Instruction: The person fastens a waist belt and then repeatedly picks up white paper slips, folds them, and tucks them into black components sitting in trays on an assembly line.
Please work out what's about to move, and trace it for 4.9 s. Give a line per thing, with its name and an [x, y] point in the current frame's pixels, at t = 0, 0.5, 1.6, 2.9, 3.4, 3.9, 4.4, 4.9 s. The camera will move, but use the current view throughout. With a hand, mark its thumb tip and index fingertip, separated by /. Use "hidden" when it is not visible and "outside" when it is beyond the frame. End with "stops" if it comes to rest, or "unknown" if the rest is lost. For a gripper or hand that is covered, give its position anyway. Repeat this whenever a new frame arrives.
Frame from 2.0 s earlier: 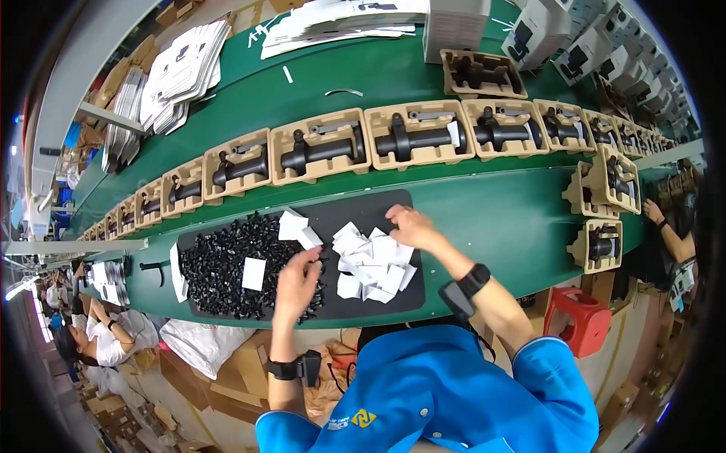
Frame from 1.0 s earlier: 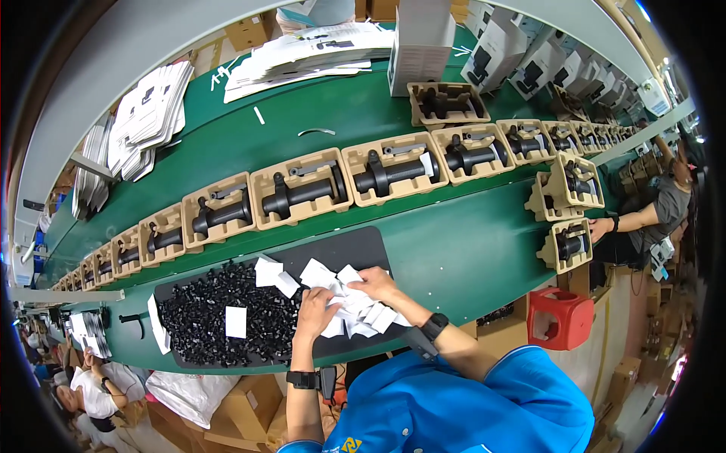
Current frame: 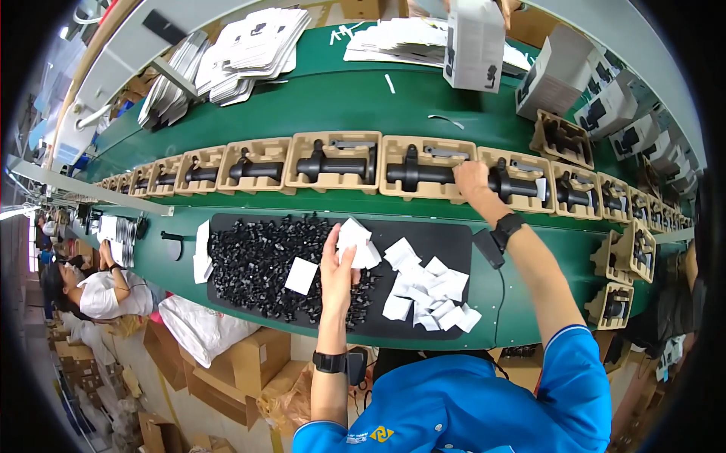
white paper sleeves: [301, 275] [301, 275] [301, 275] [301, 275] [301, 275] [291, 275] [282, 273] [256, 259]
black disc with bracket arm: [172, 247] [172, 247] [172, 247] [287, 164] stops
white paper slips: [354, 236] [346, 232] [278, 232] [278, 232] [278, 232] [278, 232] [294, 226] [335, 247]
left hand: [352, 247]/[346, 232] [330, 235]/[333, 222] [174, 267]/[164, 266] [179, 245]/[185, 235] [200, 271]/[204, 263] [261, 294]/[274, 275] [268, 291]/[276, 270] [238, 268]/[247, 255]
right hand: [461, 176]/[462, 179] [461, 173]/[467, 175] [401, 161]/[407, 164] [288, 170]/[297, 139] [300, 187]/[303, 168] [354, 242]/[358, 234] [315, 241]/[321, 213] [351, 260]/[351, 241]

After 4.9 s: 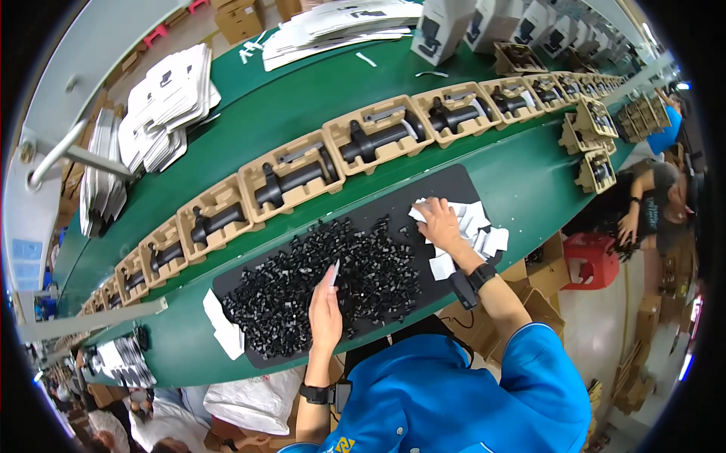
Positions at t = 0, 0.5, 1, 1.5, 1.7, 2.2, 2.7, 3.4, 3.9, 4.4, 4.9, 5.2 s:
white paper sleeves: [336, 273] [355, 319] [351, 328] [342, 337] [302, 341] [238, 367] [241, 360] [197, 381] [202, 367] [202, 360] [208, 343] [206, 338]
white paper slips: [420, 212] [399, 228] hidden hidden hidden hidden hidden hidden hidden hidden hidden hidden
left hand: [334, 288]/[334, 269] [334, 339]/[321, 314] [209, 324]/[190, 319] [220, 299]/[194, 297] [211, 309]/[194, 309] [222, 369]/[234, 363] [223, 362]/[232, 354] [183, 382]/[193, 368] [176, 375]/[193, 354] [178, 366]/[197, 347] [180, 347]/[197, 337] [166, 352]/[189, 339]
right hand: [424, 224]/[419, 205] [360, 309]/[362, 311] [348, 332]/[349, 334] [331, 342]/[332, 345] [292, 340]/[294, 342] [208, 316]/[214, 308] [222, 342]/[220, 335] [197, 337]/[199, 334] [187, 369]/[184, 365] [195, 378]/[181, 374] [205, 369]/[200, 360] [198, 350]/[200, 342]

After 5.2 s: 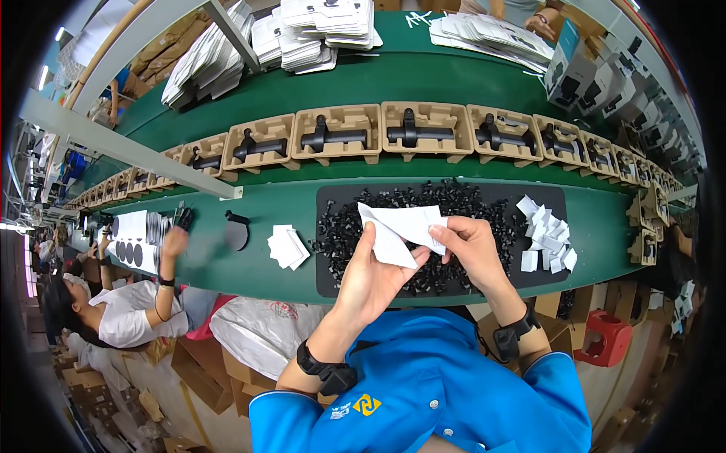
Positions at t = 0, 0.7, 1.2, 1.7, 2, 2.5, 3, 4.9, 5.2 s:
white paper sleeves: [397, 232] [365, 254] [332, 244] [364, 257] [367, 270] [375, 309] [409, 291] [355, 283] [363, 263]
left hand: [368, 221]/[406, 218] [344, 244]/[377, 233] [321, 238]/[345, 222] [372, 269]/[366, 232] [360, 279]/[370, 258] [361, 309]/[387, 295] [418, 302]/[425, 284] [369, 274]/[367, 255] [382, 267]/[381, 249]
right hand: [432, 230]/[424, 226] [429, 261]/[418, 259] [409, 262]/[407, 250] [374, 290]/[391, 231] [358, 308]/[380, 236] [360, 327]/[391, 269] [405, 323]/[430, 266] [506, 152]/[509, 130] [380, 299]/[365, 238]

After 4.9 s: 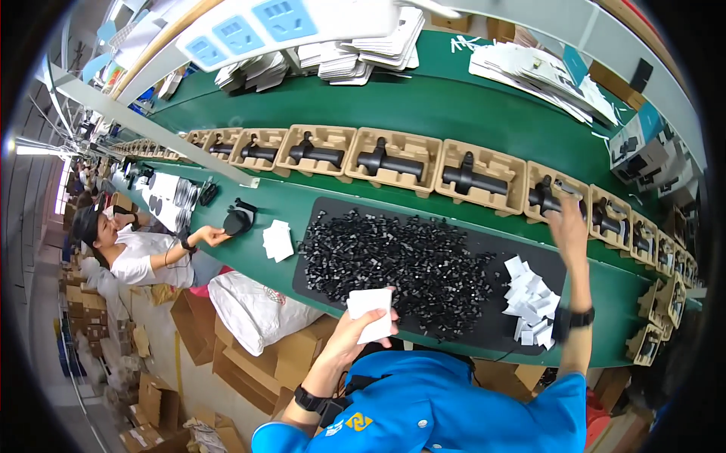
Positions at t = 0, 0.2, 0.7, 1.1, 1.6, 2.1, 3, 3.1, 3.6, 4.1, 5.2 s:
white paper sleeves: [370, 314] [380, 303] [338, 288] [329, 298] [327, 291] [324, 313] [314, 300] [315, 305] [275, 308] [227, 234] [202, 221]
black disc with bracket arm: [245, 217] [245, 217] [245, 217] [245, 217] [245, 217] [245, 217] [245, 217] [245, 217] [245, 217] [245, 217] [205, 219]
black disc with bracket arm: [234, 223] [234, 223] [234, 223] [234, 223] [234, 223] [234, 223] [234, 223] [234, 223] [234, 223] [234, 223] [211, 207]
left hand: [384, 311]/[389, 290] [396, 312]/[402, 292] [348, 303]/[365, 280] [338, 311]/[358, 298] [337, 306]/[354, 285] [324, 318]/[347, 276] [321, 311]/[345, 302] [323, 320]/[345, 307] [274, 328]/[298, 306] [230, 241]/[224, 225] [209, 219]/[205, 206]
right hand: [551, 220]/[559, 198] [386, 338]/[387, 286] [349, 314]/[346, 287] [346, 307]/[336, 281] [347, 299]/[339, 276] [339, 312]/[336, 285] [312, 326]/[323, 293] [318, 316]/[323, 303] [265, 333]/[278, 320] [233, 203]/[236, 204] [221, 211]/[218, 204]

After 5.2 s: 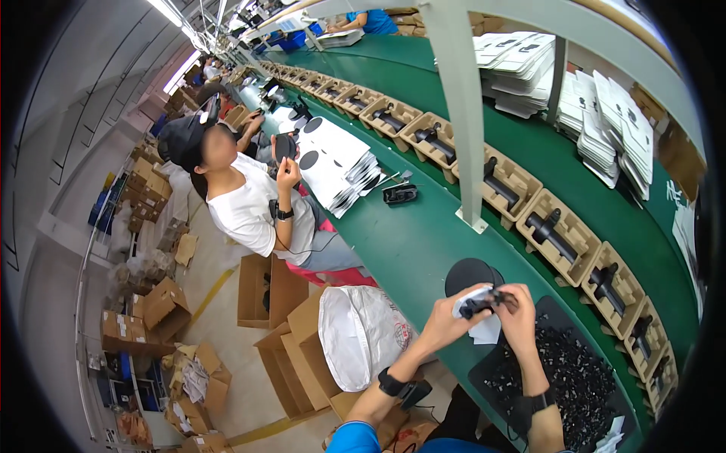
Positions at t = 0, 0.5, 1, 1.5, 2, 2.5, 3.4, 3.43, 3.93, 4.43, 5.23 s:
white paper sleeves: [467, 304] [537, 371] [584, 389] [600, 387] [628, 370] [605, 360] [557, 367] [560, 370] [559, 376] [559, 369] [543, 356]
black disc with bracket arm: [474, 304] [529, 378] [585, 389] [602, 390] [631, 372] [661, 358] [648, 356] stops
black disc with bracket arm: [474, 279] [599, 436] hidden [661, 382] hidden hidden hidden hidden hidden hidden hidden
small folded white paper packet: hidden hidden hidden hidden hidden hidden hidden hidden hidden [599, 407] [627, 401]
left hand: [486, 313]/[484, 285] [552, 392]/[556, 357] [594, 398]/[598, 359] [599, 401]/[608, 371] [637, 371]/[636, 346] [608, 376]/[614, 344] [563, 379]/[566, 354] [565, 384]/[569, 358] [565, 388]/[568, 365] [566, 379]/[567, 356] [551, 364]/[550, 345]
right hand: [496, 302]/[500, 292] [612, 422]/[606, 417] unknown

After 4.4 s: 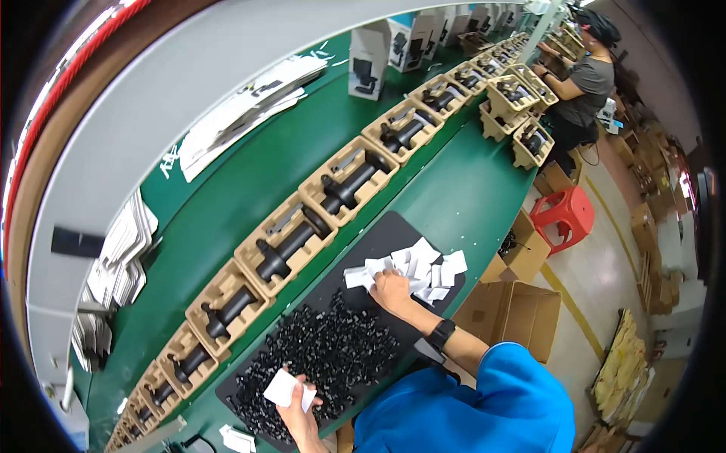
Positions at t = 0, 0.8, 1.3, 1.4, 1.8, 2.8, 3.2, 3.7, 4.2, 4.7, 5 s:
white paper sleeves: [288, 391] [278, 402] [276, 415] [278, 412] [286, 388] [332, 452] [286, 443] [271, 442] outside outside outside
small folded white paper packet: [380, 267] [366, 245] [366, 157] [366, 159] [366, 170] stops
left hand: [298, 385]/[283, 372] [285, 396]/[273, 386] [286, 407]/[274, 397] [288, 407]/[272, 395] [302, 388]/[293, 368] outside/[345, 437] [308, 451]/[290, 426] [294, 449]/[275, 423] outside/[295, 441] outside/[262, 452] outside
right hand: [373, 287]/[380, 278] [369, 245]/[369, 246] [373, 159]/[378, 158] [376, 160]/[382, 161] [316, 393]/[276, 359] outside [309, 363]/[294, 359] [297, 373]/[291, 368] outside outside outside

